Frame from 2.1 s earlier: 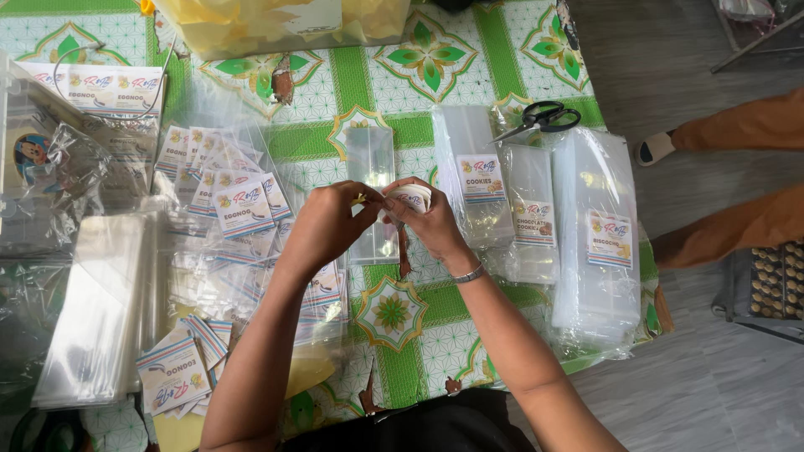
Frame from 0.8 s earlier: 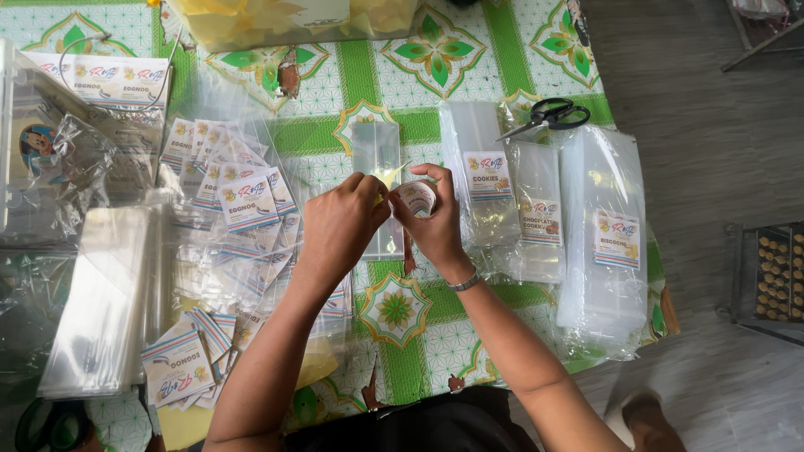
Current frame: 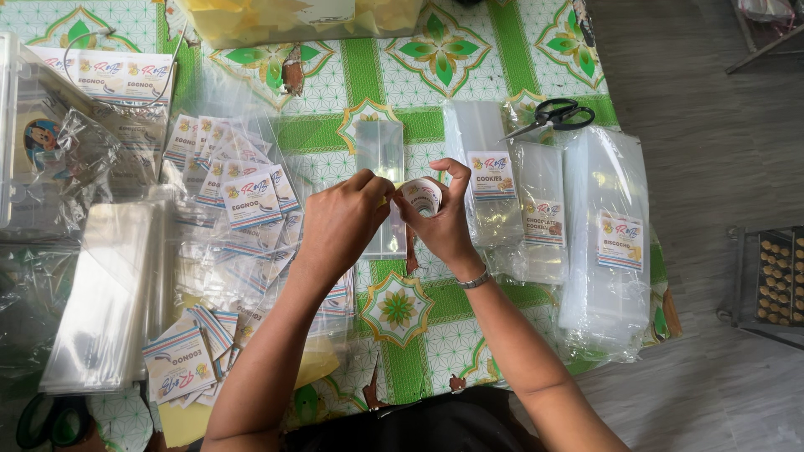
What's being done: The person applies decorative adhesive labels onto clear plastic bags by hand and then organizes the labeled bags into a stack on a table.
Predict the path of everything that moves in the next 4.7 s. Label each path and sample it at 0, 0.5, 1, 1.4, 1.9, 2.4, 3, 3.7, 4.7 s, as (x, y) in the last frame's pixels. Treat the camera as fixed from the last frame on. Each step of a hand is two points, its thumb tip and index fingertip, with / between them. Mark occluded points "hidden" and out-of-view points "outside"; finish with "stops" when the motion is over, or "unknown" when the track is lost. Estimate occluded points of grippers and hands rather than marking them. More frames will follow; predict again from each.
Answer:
curled bunch of printed labels: (421, 196) (419, 199) (421, 200) (418, 203) (421, 203) (450, 187) (440, 183) (422, 196) (418, 207)
crumpled yellow backing paper: (384, 201) (383, 203) (382, 205) (387, 205) (392, 209) (326, 171) (335, 180) (341, 187) hidden
eggnog sticker label: (394, 191) hidden hidden hidden hidden (389, 181) (410, 198) (383, 199) (386, 204)
left hand: (387, 206)/(384, 195) (389, 209)/(384, 201) (388, 210)/(385, 200) (392, 210)/(383, 203) (396, 213)/(383, 204) (305, 153)/(307, 158) (397, 203)/(385, 196) (360, 199)/(350, 197) (388, 237)/(374, 213)
right hand: (397, 202)/(432, 167) (397, 203)/(429, 172) (398, 202)/(430, 179) (396, 206)/(425, 184) (397, 205)/(426, 186) (424, 195)/(452, 167) (417, 186)/(443, 162) (398, 205)/(418, 189) (397, 221)/(394, 190)

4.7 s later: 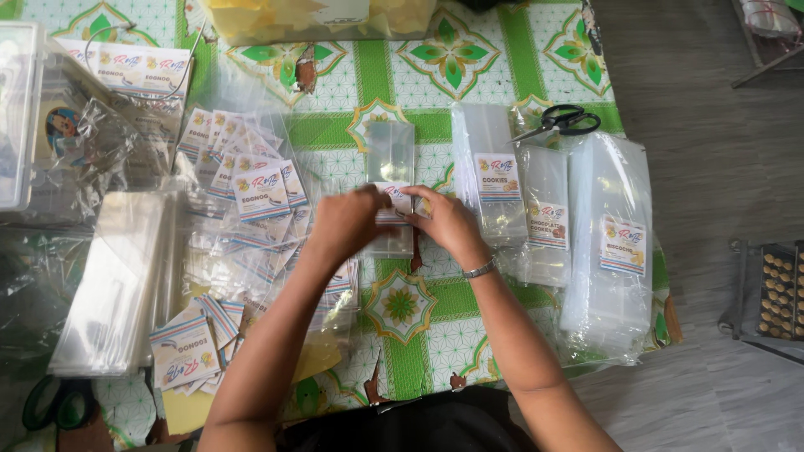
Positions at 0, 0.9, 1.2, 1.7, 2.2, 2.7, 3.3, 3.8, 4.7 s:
curled bunch of printed labels: (425, 206) (451, 186) (445, 185) (429, 189) (423, 199) (423, 199) (417, 202) stops
crumpled yellow backing paper: hidden hidden hidden (348, 191) (363, 198) (363, 198) (377, 209) (378, 208) (383, 205)
eggnog sticker label: (393, 202) (386, 199) (240, 97) (257, 191) stops
clear plastic bag: (391, 188) (385, 185) (243, 95) (254, 177) stops
left hand: (394, 234)/(381, 211) (381, 212)/(388, 211) (229, 135)/(233, 119) (376, 187)/(374, 177) (394, 209)/(386, 203) (393, 203)/(383, 200) (392, 214)/(384, 207) (393, 214)/(388, 207) (391, 207)/(378, 206)
right hand: (404, 219)/(402, 188) (441, 173)/(436, 165) (432, 177)/(432, 164) (408, 198)/(412, 181) (399, 208)/(402, 192) (402, 203)/(400, 192) (393, 209)/(398, 196) (399, 209)/(401, 195) (393, 206)/(410, 189)

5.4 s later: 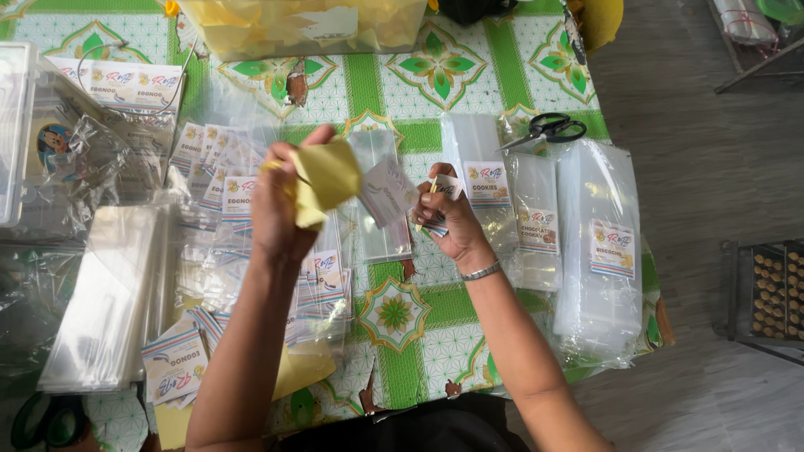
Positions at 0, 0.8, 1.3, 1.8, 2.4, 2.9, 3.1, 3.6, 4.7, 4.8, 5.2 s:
curled bunch of printed labels: (443, 192) (427, 194) (415, 205) (412, 207) (434, 191) (445, 187) (440, 190) (432, 158) (439, 172) stops
crumpled yellow backing paper: (317, 180) (342, 201) (357, 209) hidden hidden hidden hidden (322, 174) (361, 176) (361, 179) (374, 185)
eggnog sticker label: (387, 192) (382, 191) (383, 207) (382, 206) (384, 209) (324, 170) (227, 189) (233, 231) stops
clear plastic bag: (379, 196) (379, 196) (379, 196) (379, 196) (382, 193) (337, 165) (228, 176) (230, 220) stops
left hand: (293, 161)/(296, 161) (365, 202)/(359, 198) (367, 215)/(357, 214) (365, 165)/(347, 158) (386, 258)/(376, 256) (307, 206)/(307, 195) (227, 255)/(227, 243) (339, 156)/(347, 136) (395, 178)/(389, 175) (393, 180)/(391, 175) (397, 185)/(392, 176)
right hand: (425, 200)/(433, 177) (401, 198)/(418, 179) (396, 216)/(406, 198) (397, 219)/(398, 196) (417, 188)/(419, 171) (433, 179)/(427, 168) (426, 183)/(424, 171) (412, 159)/(413, 145) (408, 174)/(409, 164) stops

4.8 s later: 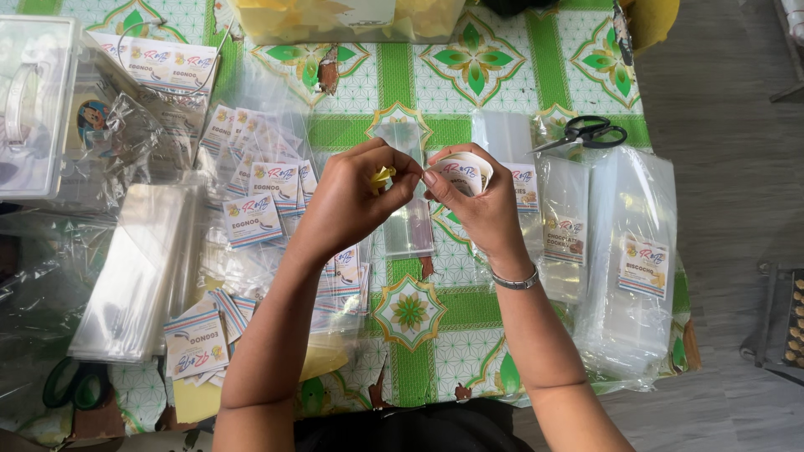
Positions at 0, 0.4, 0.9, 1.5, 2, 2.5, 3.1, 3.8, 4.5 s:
curled bunch of printed labels: (464, 173) (463, 175) (509, 171) (479, 154) (478, 151) (439, 170) (434, 183) (430, 189) (459, 155)
crumpled yellow backing paper: (382, 177) (395, 185) (375, 164) (350, 169) (404, 181) (365, 167) (378, 189) hidden hidden
eggnog sticker label: hidden (427, 169) (425, 138) (415, 156) (427, 155) (404, 183) (405, 198) (408, 202) (402, 212)
left hand: (414, 181)/(413, 175) (419, 187)/(414, 177) (397, 164)/(385, 155) (375, 164)/(368, 158) (430, 190)/(406, 178) (385, 181)/(379, 177) (381, 205)/(373, 195) (402, 226)/(387, 204) (399, 250)/(388, 246)
right hand: (428, 176)/(433, 162) (428, 179)/(439, 162) (460, 161)/(492, 140) (441, 158)/(471, 137) (445, 157)/(468, 134) (416, 190)/(438, 161) (413, 205)/(438, 167) (418, 216)/(417, 188) (441, 159)/(438, 138)

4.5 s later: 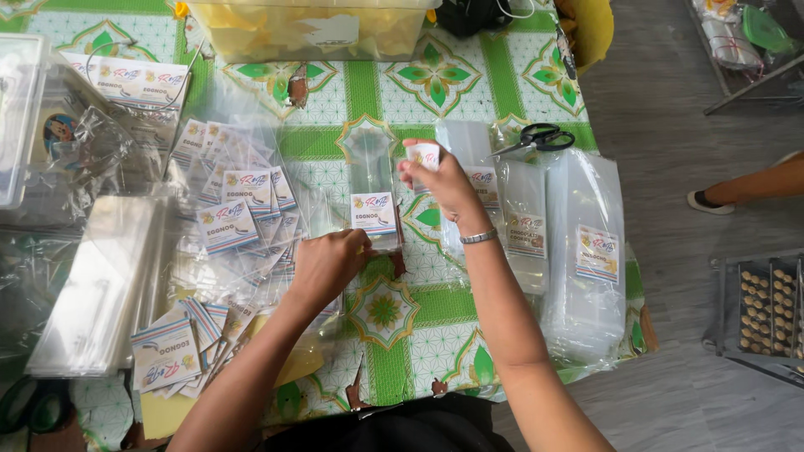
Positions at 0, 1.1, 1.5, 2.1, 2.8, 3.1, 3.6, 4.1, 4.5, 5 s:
curled bunch of printed labels: (423, 158) (420, 164) (423, 164) (424, 171) (425, 171) (422, 170) (443, 158) (435, 159) (459, 148) (421, 155)
crumpled yellow backing paper: hidden (355, 165) (348, 167) (353, 173) (363, 184) (365, 181) (348, 162) (352, 162) (274, 141) (350, 171)
eggnog sticker label: (373, 213) (227, 228) stops
eggnog sticker label: hidden hidden hidden hidden hidden (391, 172) (381, 139) (387, 152) (405, 154) (378, 177)
clear plastic bag: (372, 193) (227, 218) stops
left hand: (372, 250)/(361, 247) (376, 151)/(373, 147) (378, 166)/(373, 163) (387, 183)/(380, 177) (386, 187)/(380, 179) (384, 187)/(378, 177) (365, 165)/(353, 157) (370, 167)/(364, 158) (249, 103)/(247, 104) (372, 177)/(364, 169)
right hand: (407, 162)/(403, 144) (398, 169)/(399, 159) (398, 171)/(407, 155) (394, 187)/(408, 164) (395, 182)/(406, 162) (392, 178)/(405, 159) (405, 159)/(432, 133) (397, 165)/(420, 137) (424, 160)/(439, 134) (395, 166)/(404, 144)

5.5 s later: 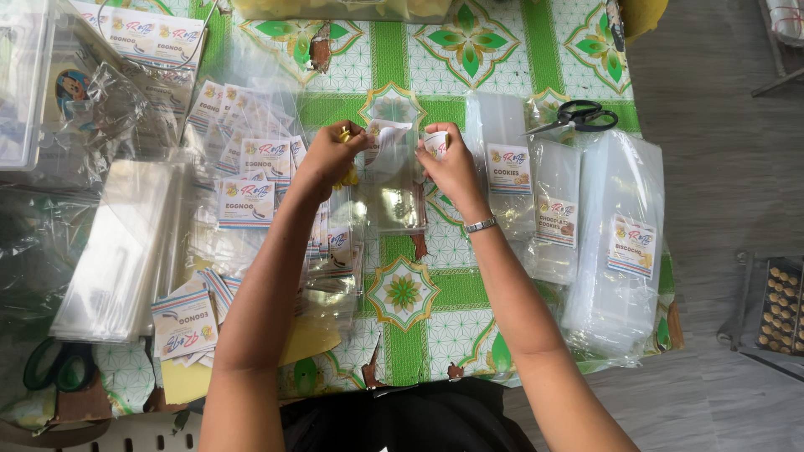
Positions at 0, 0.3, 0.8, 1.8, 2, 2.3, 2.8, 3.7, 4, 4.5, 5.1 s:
curled bunch of printed labels: (435, 144) (441, 155) (434, 172) (442, 152) (437, 160) (430, 168) (423, 171) (418, 176) (427, 162) (481, 142) (462, 150)
crumpled yellow backing paper: (345, 157) (339, 161) (336, 194) (355, 151) (355, 162) (359, 165) (368, 167) hidden hidden (363, 226) (219, 277)
eggnog sticker label: (387, 138) (375, 149) (380, 174) (400, 160) (398, 172) (398, 178) (394, 181) (393, 182) (391, 187) (392, 194) (246, 196)
clear plastic bag: (397, 166) (397, 166) (397, 166) (397, 166) (397, 166) (397, 166) (397, 166) (397, 166) (391, 176) (391, 176) (244, 184)
left hand: (369, 136)/(366, 143) (359, 144)/(356, 147) (363, 166)/(367, 172) (387, 162)/(375, 153) (384, 169)/(373, 161) (380, 180)/(373, 168) (375, 190)/(361, 168) (381, 225)/(370, 217) (382, 242)/(381, 238) (388, 226)/(378, 220) (246, 239)/(244, 220)
right hand: (417, 150)/(429, 132) (428, 163)/(440, 148) (423, 186)/(435, 166) (418, 166)/(436, 144) (418, 179)/(439, 149) (417, 187)/(438, 152) (413, 193)/(407, 164) (399, 208)/(402, 168) (406, 176)/(407, 157) (469, 132)/(455, 112) (441, 148)/(436, 135)

